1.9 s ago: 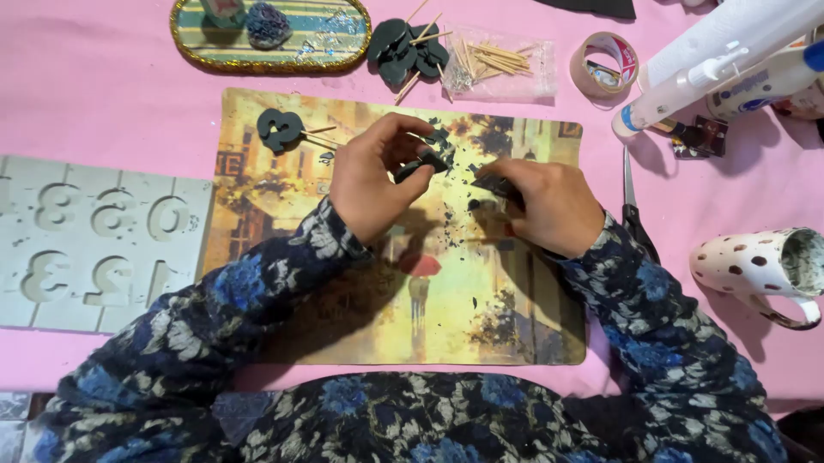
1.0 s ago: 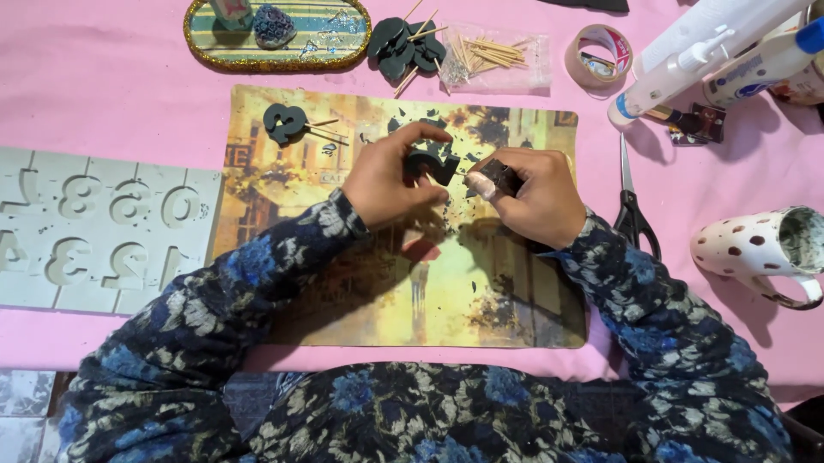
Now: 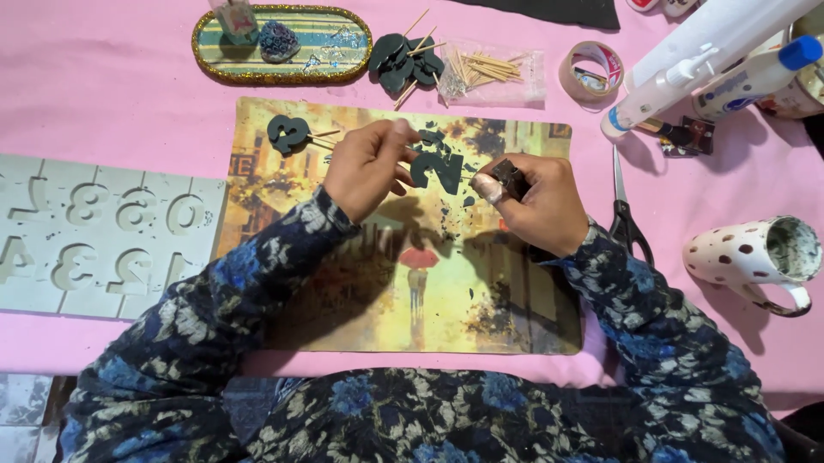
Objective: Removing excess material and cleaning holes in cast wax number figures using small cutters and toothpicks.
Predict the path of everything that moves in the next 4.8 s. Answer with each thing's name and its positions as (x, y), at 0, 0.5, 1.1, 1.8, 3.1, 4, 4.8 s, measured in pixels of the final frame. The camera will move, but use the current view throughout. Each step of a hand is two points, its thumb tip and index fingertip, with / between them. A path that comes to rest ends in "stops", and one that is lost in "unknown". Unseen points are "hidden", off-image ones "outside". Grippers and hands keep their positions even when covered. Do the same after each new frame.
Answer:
dark wax number 2 on a toothpick: (435, 168) (338, 137) (317, 141) (288, 132) stops
red and black utility knife: (510, 179) (494, 178) (509, 197) (552, 169) (563, 161) (527, 185) (525, 187)
left hand: (400, 122)/(416, 138) (341, 120)/(330, 114) (332, 125)/(312, 89) (439, 249)/(475, 189) (497, 241)/(526, 191) (417, 162)/(401, 157) (410, 7)/(380, 12)
right hand: (479, 177)/(475, 180) (495, 192)/(495, 182) (512, 206)/(494, 203) (531, 186)/(529, 190) (536, 174)/(535, 175) (512, 197)/(516, 190) (533, 203)/(514, 191)

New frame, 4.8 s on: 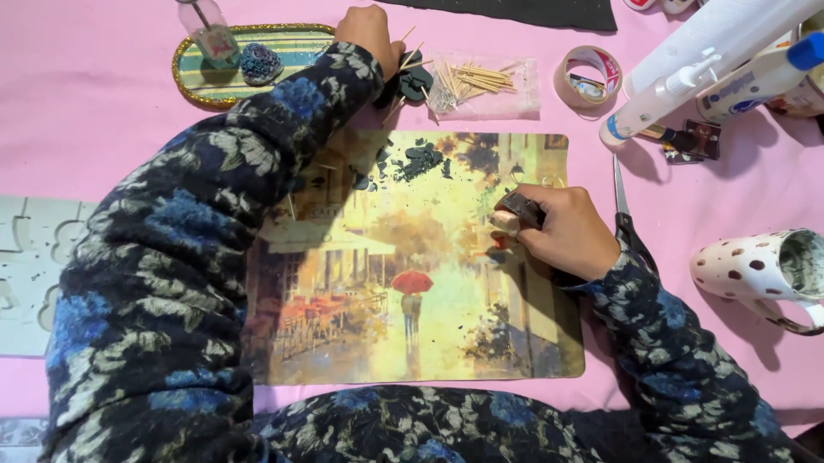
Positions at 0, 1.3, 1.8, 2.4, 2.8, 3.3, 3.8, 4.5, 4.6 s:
red and black utility knife: (520, 211) (502, 251) (481, 230) (471, 232) (473, 222) (473, 218) (465, 222) (500, 259) (499, 262)
dark wax number 4 on a toothpick: (390, 85) (444, 217) (435, 233) (434, 241) (435, 229) (436, 225) (435, 228) (437, 218) (439, 219)
left hand: (404, 41)/(375, 47) (431, 212)/(425, 196) (421, 232)/(424, 223) (416, 239)/(422, 240) (403, 194)/(396, 175) (420, 222)/(419, 222) (420, 225)/(416, 224) (386, 200)/(396, 187) (401, 224)/(412, 207)
right hand: (529, 226)/(509, 216) (452, 218)/(452, 198) (437, 250)/(437, 240) (437, 251)/(437, 245) (433, 240)/(463, 245) (441, 238)/(450, 234) (455, 246)/(448, 236) (447, 236)/(451, 228) (442, 236)/(445, 222)

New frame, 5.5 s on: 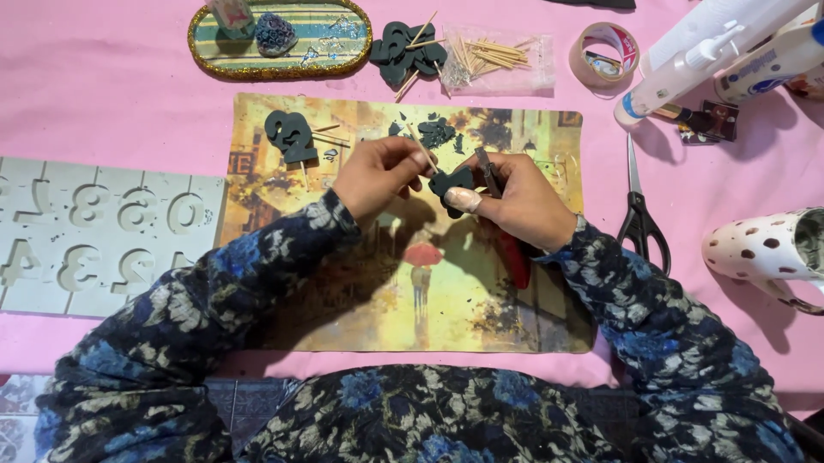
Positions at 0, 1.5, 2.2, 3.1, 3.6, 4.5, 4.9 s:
red and black utility knife: (505, 229) (501, 231) (496, 237) (506, 226) (515, 242) (519, 233) (519, 243)
dark wax number 4 on a toothpick: (452, 186) (450, 183) (448, 176) (456, 167) (459, 194) (452, 184) (462, 216)
left hand: (421, 157)/(429, 159) (430, 173)/(430, 155) (428, 170)/(434, 175) (408, 158)/(413, 144) (438, 186)/(452, 126) (436, 183)/(451, 164) (465, 218)/(481, 186)
right hand: (451, 202)/(453, 184) (458, 186)/(457, 178) (453, 186)/(456, 172) (469, 177)/(465, 164) (464, 183)/(460, 190) (475, 173)/(466, 184) (476, 200)/(468, 199)

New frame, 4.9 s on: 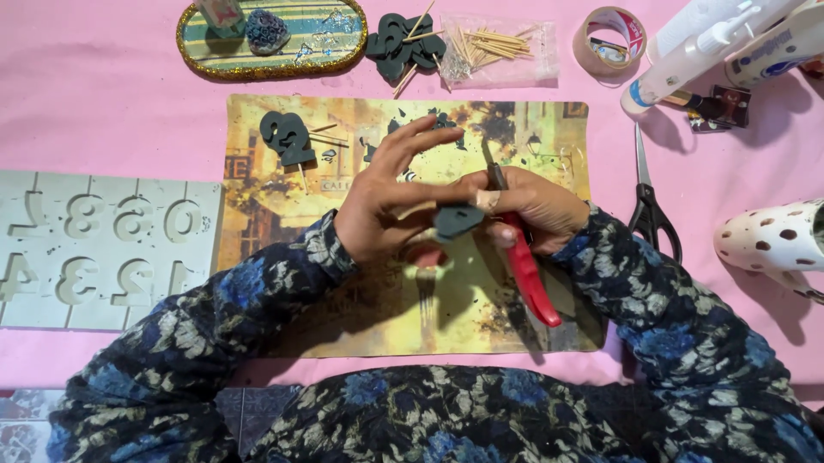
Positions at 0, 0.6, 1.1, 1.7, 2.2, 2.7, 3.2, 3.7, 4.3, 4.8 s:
red and black utility knife: (516, 243) (509, 244) (483, 239) (477, 251) (484, 247) (494, 240) (501, 230) (519, 240) (509, 255) (502, 249)
dark wax number 4 on a toothpick: (457, 219) (450, 184) (448, 169) (440, 181) (439, 176) (439, 189) (444, 206) (433, 178) (441, 187) (439, 194)
left hand: (459, 222)/(474, 190) (411, 167)/(425, 128) (415, 160)/(424, 168) (396, 157)/(412, 175) (409, 158)/(401, 171) (413, 156)/(432, 183) (440, 196)/(455, 182) (433, 189)/(410, 181) (433, 205)/(428, 196) (433, 215)/(418, 214)
right hand: (471, 200)/(463, 199) (464, 188)/(462, 180) (454, 179)/(461, 167) (444, 184)/(449, 181) (450, 189)/(455, 178) (450, 192)/(450, 176) (453, 187)/(447, 157) (497, 184)/(485, 199) (486, 193)/(476, 224) (483, 187)/(479, 226)

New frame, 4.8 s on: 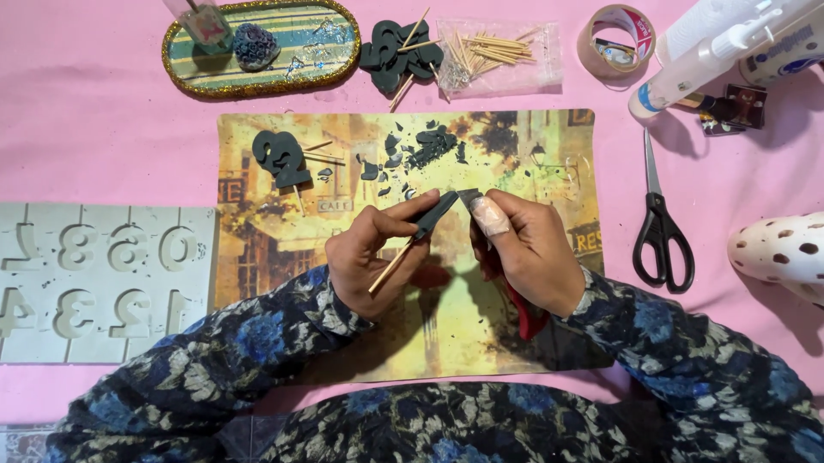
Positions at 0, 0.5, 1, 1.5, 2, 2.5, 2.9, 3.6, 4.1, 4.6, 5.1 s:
red and black utility knife: (502, 268) (498, 271) (494, 276) (496, 273) (490, 276) (510, 254) (512, 255) (508, 265) (510, 261) (506, 267) (515, 246)
dark wax number 4 on a toothpick: (435, 212) (437, 216) (437, 216) (439, 216) (437, 218) (432, 203) (435, 207) (435, 204) (435, 208) (438, 205) (425, 191)
left hand: (430, 233)/(414, 234) (440, 234)/(423, 237) (437, 233)/(420, 236) (439, 232)/(423, 235) (440, 231)/(424, 234) (432, 212)/(406, 206) (434, 211)/(425, 192) (430, 207)/(420, 190) (432, 213)/(426, 192) (430, 207)/(432, 191) (420, 201)/(413, 185)
right hand: (481, 203)/(478, 243) (475, 205)/(475, 246) (465, 209)/(461, 249) (475, 205)/(470, 246) (464, 211)/(462, 254) (495, 182)/(491, 224) (490, 200)/(489, 246) (483, 204)/(480, 247) (489, 200)/(485, 245) (477, 213)/(482, 262) (506, 175)/(492, 215)

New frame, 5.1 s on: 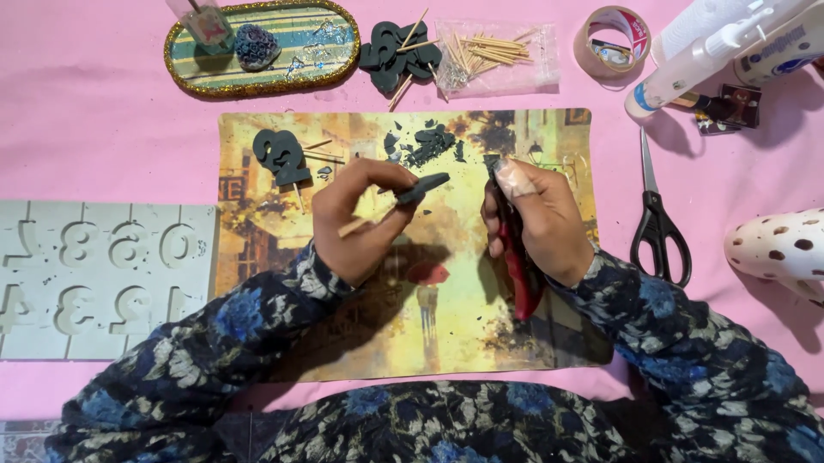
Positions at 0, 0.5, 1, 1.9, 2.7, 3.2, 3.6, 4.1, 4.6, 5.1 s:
red and black utility knife: (511, 240) (505, 256) (493, 263) (484, 263) (475, 267) (480, 279) (475, 276) (483, 278) (496, 258) (498, 253)
dark wax number 4 on a toothpick: (422, 188) (427, 199) (435, 218) (435, 222) (436, 219) (436, 218) (436, 219) (435, 214) (423, 207) (433, 191)
left hand: (417, 198)/(410, 181) (425, 204)/(424, 212) (446, 259)/(424, 231) (436, 234)/(421, 235) (440, 232)/(422, 233) (439, 228)/(423, 232) (437, 226)/(422, 233) (436, 226)/(419, 230) (438, 210)/(417, 204) (408, 202)/(422, 180)
right hand: (501, 171)/(488, 210) (481, 190)/(469, 227) (468, 210)/(468, 255) (468, 210)/(470, 255) (459, 218)/(462, 260) (462, 217)/(461, 261) (460, 218)/(461, 265) (465, 215)/(459, 260) (478, 193)/(476, 236) (484, 185)/(481, 231)

